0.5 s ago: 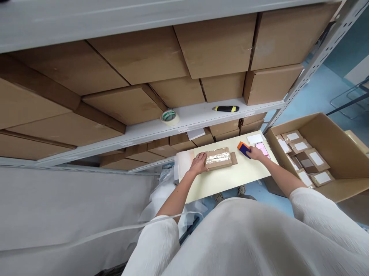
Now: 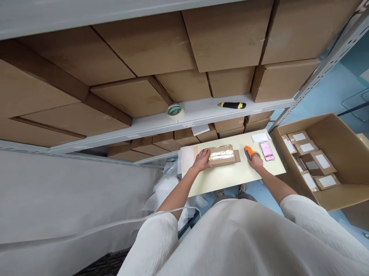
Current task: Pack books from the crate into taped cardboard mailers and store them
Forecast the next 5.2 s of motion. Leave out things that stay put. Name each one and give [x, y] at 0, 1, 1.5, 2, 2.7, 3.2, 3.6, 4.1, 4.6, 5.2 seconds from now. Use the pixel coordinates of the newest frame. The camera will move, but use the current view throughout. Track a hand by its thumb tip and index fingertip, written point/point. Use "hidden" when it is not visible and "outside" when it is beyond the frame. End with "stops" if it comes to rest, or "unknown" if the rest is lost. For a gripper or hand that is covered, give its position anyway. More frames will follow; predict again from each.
left hand: [212, 167]/[212, 149] [208, 153]/[205, 151] [209, 162]/[204, 156] [209, 158]/[206, 147] [208, 146]/[205, 143] [205, 149]/[205, 150] [209, 161]/[205, 148] [208, 164]/[209, 158] [209, 166]/[209, 161] [189, 161]/[189, 157]
right hand: [250, 159]/[251, 158] [231, 148]/[235, 142] [234, 155]/[236, 149] [232, 151]/[232, 144] [232, 147]/[235, 139] [234, 142]/[233, 144] [233, 145]/[232, 146] [230, 148]/[228, 136] [224, 157]/[225, 139] [227, 158]/[226, 140]

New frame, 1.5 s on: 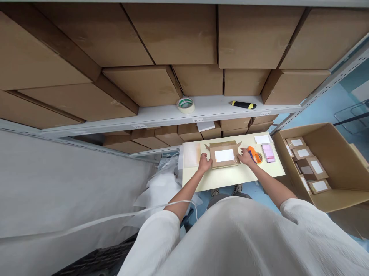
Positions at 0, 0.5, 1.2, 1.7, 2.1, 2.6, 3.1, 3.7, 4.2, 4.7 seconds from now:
left hand: [212, 159]/[208, 153] [213, 155]/[210, 145] [213, 143]/[209, 140] [209, 146]/[208, 147] [213, 158]/[209, 145] [211, 162]/[212, 155] [212, 163]/[212, 158] [192, 157]/[192, 153] [187, 156]/[183, 155] [188, 159]/[185, 156]
right hand: [238, 154]/[240, 149] [236, 150]/[236, 143] [237, 146]/[239, 138] [240, 141]/[237, 143] [238, 144]/[236, 146] [235, 147]/[234, 135] [228, 156]/[230, 138] [231, 157]/[230, 139] stops

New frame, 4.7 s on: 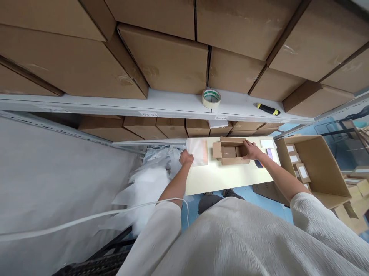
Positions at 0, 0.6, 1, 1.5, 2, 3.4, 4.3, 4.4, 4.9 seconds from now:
small cardboard mailer box: [234, 151] [234, 152] [236, 153] [242, 153] [241, 151] [241, 149] [240, 154] stops
book in white foam sleeve: [197, 151] [197, 149] [217, 140] [238, 148] [235, 149] [237, 146] hidden hidden hidden
left hand: [192, 156]/[189, 152] [191, 153]/[191, 150] [206, 145]/[204, 144] [227, 146]/[232, 146] [222, 146]/[224, 141] [225, 152]/[222, 147] [223, 156]/[224, 148] [229, 156]/[231, 150] [232, 158]/[234, 152]
right hand: [241, 159]/[242, 140] [241, 159]/[241, 141] [240, 159]/[240, 142] [240, 158]/[247, 137] [241, 157]/[246, 138] [248, 148]/[247, 137] [245, 150]/[244, 147] [245, 150]/[244, 147] [255, 160]/[258, 157]

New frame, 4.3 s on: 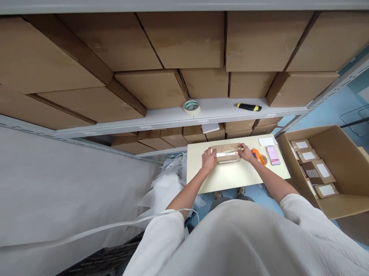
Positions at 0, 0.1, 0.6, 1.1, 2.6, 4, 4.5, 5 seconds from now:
orange and blue tape dispenser: [259, 156] [259, 156] [256, 157] [256, 156] [235, 145] [233, 148] [233, 147] [237, 147]
left hand: [215, 157]/[217, 149] [221, 157]/[223, 151] [225, 159]/[228, 152] [225, 159]/[227, 153] [219, 148]/[221, 144] [222, 143]/[220, 143] [223, 143]/[221, 143] [229, 142]/[225, 141]
right hand: [238, 149]/[238, 147] [238, 150]/[238, 147] [253, 159]/[257, 156] [255, 161]/[256, 160] [242, 144]/[241, 145] [239, 146]/[238, 148] [235, 153]/[237, 148] [242, 155]/[241, 148]

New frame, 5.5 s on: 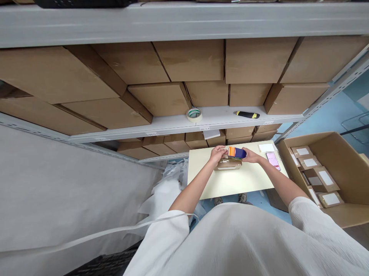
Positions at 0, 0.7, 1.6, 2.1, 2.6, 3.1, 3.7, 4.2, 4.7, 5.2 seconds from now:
orange and blue tape dispenser: [237, 153] [237, 153] [235, 154] [229, 155] [227, 154] [225, 154] [225, 155] [225, 155] [240, 155] [258, 154]
left hand: [228, 149]/[225, 148] [230, 149]/[226, 148] [226, 152]/[222, 149] [218, 158]/[213, 153] [206, 159]/[199, 155] [208, 159]/[203, 156] [211, 161]/[210, 157] [218, 166]/[219, 151] stops
right hand: [242, 160]/[241, 153] [242, 161]/[241, 154] [241, 161]/[240, 154] [236, 161]/[234, 155] [234, 160]/[233, 155] [232, 158]/[232, 154] [231, 158]/[231, 154] [232, 159]/[231, 154] [250, 159]/[246, 154] [266, 158]/[264, 154]

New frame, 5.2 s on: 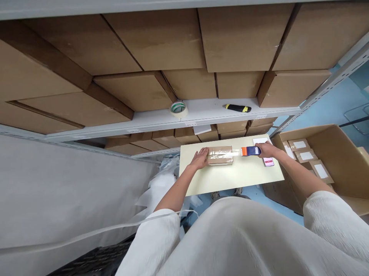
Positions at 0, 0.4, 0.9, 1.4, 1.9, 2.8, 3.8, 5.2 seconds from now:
orange and blue tape dispenser: [251, 151] [245, 153] [239, 153] [247, 156] [220, 128] [206, 108] stops
left hand: [208, 162]/[209, 148] [209, 163]/[209, 148] [209, 163]/[210, 148] [209, 163]/[210, 148] [209, 164]/[211, 149] [210, 164]/[213, 152] [235, 155]/[237, 148] [258, 146]/[259, 143]
right hand: [259, 155]/[257, 151] [252, 157]/[248, 151] [244, 158]/[241, 153] [247, 152]/[251, 156] [227, 135]/[226, 129] [218, 150]/[216, 145] [261, 151]/[257, 149] [270, 139]/[267, 139]

